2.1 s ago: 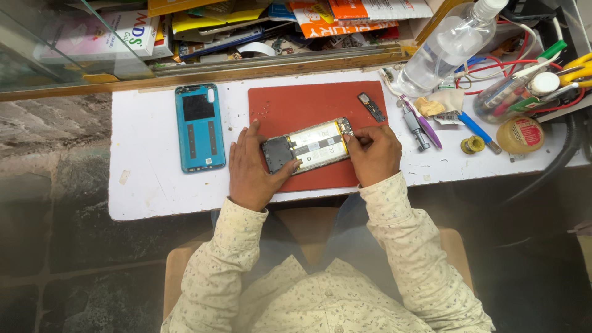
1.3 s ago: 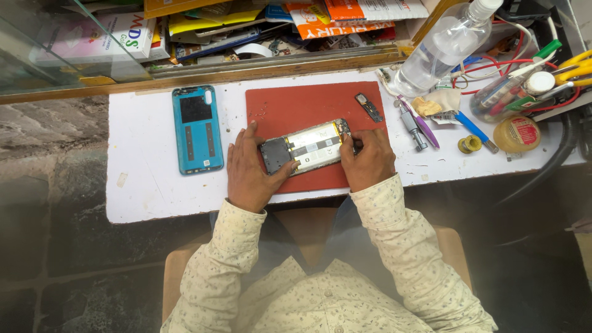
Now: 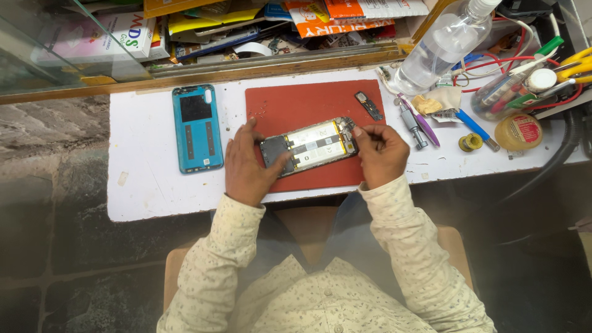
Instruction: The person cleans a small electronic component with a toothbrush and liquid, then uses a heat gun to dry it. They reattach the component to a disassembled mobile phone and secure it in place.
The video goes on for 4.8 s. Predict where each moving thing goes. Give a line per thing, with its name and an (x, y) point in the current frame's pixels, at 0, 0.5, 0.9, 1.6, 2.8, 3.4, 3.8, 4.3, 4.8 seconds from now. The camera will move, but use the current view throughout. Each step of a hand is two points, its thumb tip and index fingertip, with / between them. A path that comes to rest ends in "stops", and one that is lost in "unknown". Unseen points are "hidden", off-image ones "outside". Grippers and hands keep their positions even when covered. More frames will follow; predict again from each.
small circuit board: (361, 135) (339, 139) (321, 117) (317, 113) (309, 104) (313, 109) stops
clear spray bottle: (442, 49) (442, 49) (442, 49) (437, 49) (463, 44) (340, 193) (340, 191) (392, 158) (351, 185)
left hand: (289, 156)/(254, 122) (331, 142)/(329, 136) (311, 113)/(307, 117) (304, 112)/(301, 117) (298, 112)/(307, 95) (304, 122)/(312, 100) (307, 123)/(316, 103) stops
right hand: (357, 131)/(361, 132) (347, 145)/(345, 142) (419, 124)/(422, 117) (463, 13)/outside outside (335, 153)/(337, 124) (332, 145)/(333, 121) (408, 117)/(429, 89) (344, 138)/(349, 112)

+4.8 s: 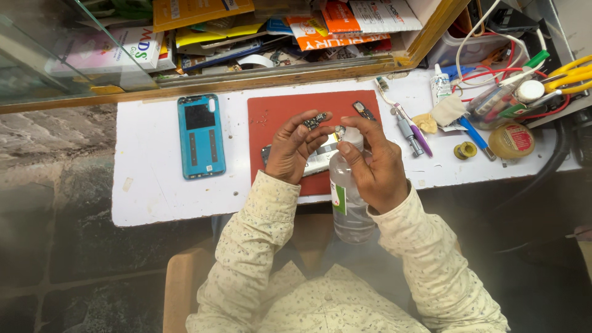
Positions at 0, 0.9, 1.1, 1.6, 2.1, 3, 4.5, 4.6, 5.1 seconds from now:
small circuit board: (314, 121) (321, 124) (320, 124) (309, 117) (310, 117) (316, 120) (277, 145) (273, 144) (272, 142)
clear spray bottle: (350, 191) (349, 194) (353, 186) (474, 56) (441, 62) stops
purple and white toothbrush: (405, 117) (405, 117) (405, 117) (405, 117) (405, 117) (401, 116) (310, 135) (315, 127) (317, 188)
opened phone with exposed battery: (314, 154) (314, 154) (314, 154) (314, 154) (314, 154) (314, 154) (296, 119) stops
left hand: (304, 128)/(314, 113) (311, 132)/(320, 117) (309, 130)/(319, 116) (299, 125)/(303, 113) (298, 124)/(308, 111) (299, 120)/(320, 111) (265, 153)/(273, 137) (264, 154)/(271, 136) (259, 147)/(269, 136)
right hand: (342, 145)/(347, 121) (335, 140)/(336, 120) (356, 137)/(361, 109) (526, 3)/outside (472, 14)/outside (399, 133)/(411, 119) (313, 138)/(311, 104) (312, 135)/(311, 100) (323, 176)/(320, 167)

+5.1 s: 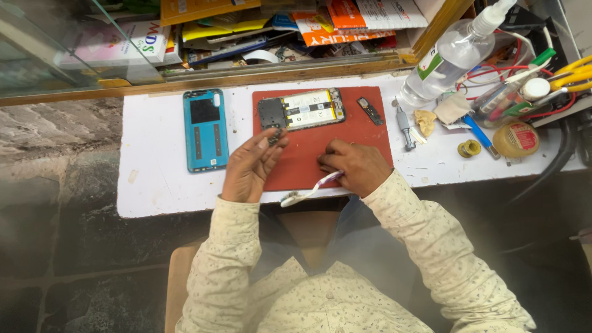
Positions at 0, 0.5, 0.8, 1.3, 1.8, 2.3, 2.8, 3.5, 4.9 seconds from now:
small circuit board: (276, 137) (306, 140) (309, 141) (331, 146) (326, 144) (324, 150) (330, 146) (327, 142) (324, 146)
purple and white toothbrush: (320, 183) (320, 188) (315, 188) (454, 202) (385, 183) (353, 171) (334, 177) (342, 176) (352, 170)
left hand: (264, 142)/(273, 131) (293, 139)/(303, 135) (299, 139)/(306, 137) (325, 146)/(332, 141) (319, 150)/(316, 144) (321, 171)/(320, 154) (321, 175)/(319, 153) stops
right hand: (326, 172)/(324, 163) (331, 169)/(328, 163) (327, 170)/(330, 160) (470, 212)/(476, 201) (395, 205)/(390, 195) (366, 202)/(362, 181) (354, 212)/(350, 180) (355, 214)/(350, 182) (363, 196)/(356, 175)

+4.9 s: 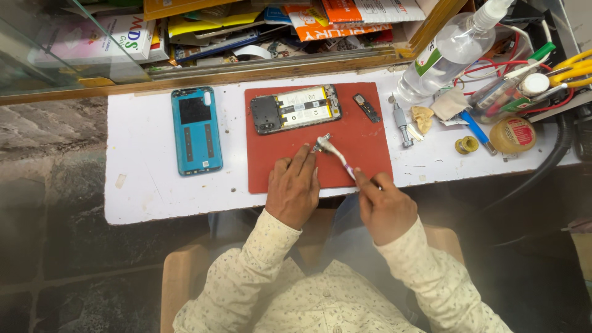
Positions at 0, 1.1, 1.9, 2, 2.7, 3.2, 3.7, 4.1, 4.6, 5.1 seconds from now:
purple and white toothbrush: (349, 169) (360, 170) (352, 173) (343, 173) (346, 167) (354, 159) (360, 156) (337, 174) (335, 178) (365, 170)
left hand: (313, 174)/(312, 152) (313, 173)/(310, 152) (311, 176)/(314, 149) (312, 175)/(313, 149) (311, 175)/(314, 149) (311, 177)/(313, 150) (311, 177)/(313, 150) (311, 176)/(313, 149) (311, 177)/(313, 150) (317, 163)/(311, 149)
right hand: (360, 195)/(353, 174) (379, 190)/(373, 172) (370, 200)/(362, 177) (362, 201)/(356, 176) (362, 196)/(358, 167) (362, 188)/(359, 163) (365, 187)/(362, 166) (359, 201)/(353, 174) (354, 202)/(351, 173) (374, 191)/(374, 174)

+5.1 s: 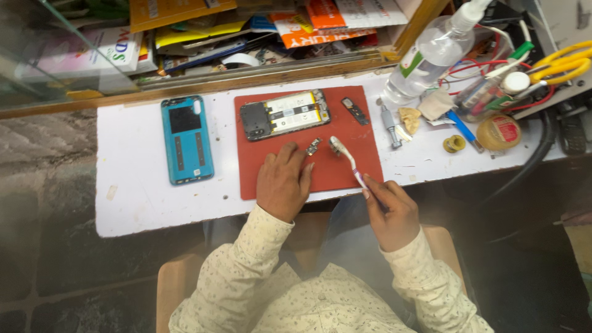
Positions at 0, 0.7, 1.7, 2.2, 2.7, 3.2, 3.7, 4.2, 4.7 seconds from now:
small circuit board: (313, 146) (310, 147) (315, 148) (316, 149) (316, 151) (316, 145) (329, 94) (319, 79) (320, 66)
clear spray bottle: (428, 59) (428, 59) (428, 59) (428, 59) (428, 59) (421, 58) (425, 62) (363, 137) (346, 134)
purple and white toothbrush: (356, 172) outside (475, 158) (410, 162) (363, 130) (371, 134) stops
left hand: (309, 167)/(303, 153) (310, 157)/(301, 155) (310, 155)/(305, 151) (308, 157)/(305, 155) (308, 158)/(298, 144) (315, 149)/(309, 147) (314, 103)/(315, 93) (305, 90)/(305, 78) (305, 78)/(303, 65)
right hand: (367, 193)/(366, 176) (574, 156)/(567, 146) (562, 148)/(568, 139) (411, 165)/(407, 155) (367, 132)/(374, 120) (450, 23)/outside (450, 15)/outside (361, 106)/(378, 75) (325, 107)/(333, 75)

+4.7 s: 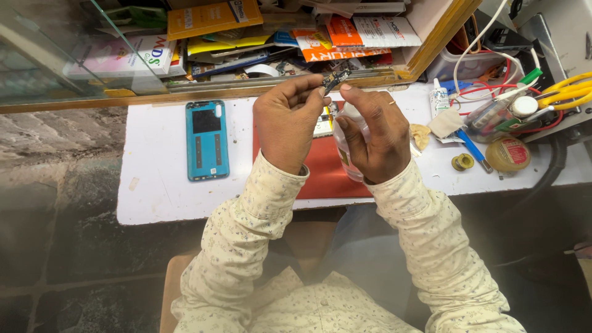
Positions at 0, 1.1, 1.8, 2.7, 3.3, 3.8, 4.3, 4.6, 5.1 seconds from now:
small circuit board: (336, 80) (314, 112) (313, 152) (319, 159) stops
clear spray bottle: (356, 143) (378, 147) (444, 76) (437, 71) stops
purple and white toothbrush: (381, 147) (381, 147) (381, 147) (381, 147) (383, 137) (347, 176) (331, 175) (343, 166) (326, 177)
left hand: (321, 90)/(320, 78) (302, 117)/(306, 107) (302, 151)/(303, 147) (309, 165)/(308, 162) (308, 180)/(309, 166) (307, 183)/(310, 162) stops
right hand: (338, 117)/(348, 88) (395, 128)/(422, 103) (493, 30)/outside (389, 121)/(399, 112) (382, 139)/(386, 134) (349, 189)/(350, 175) (343, 193)/(342, 171) (351, 188)/(352, 168) (339, 196)/(339, 173)

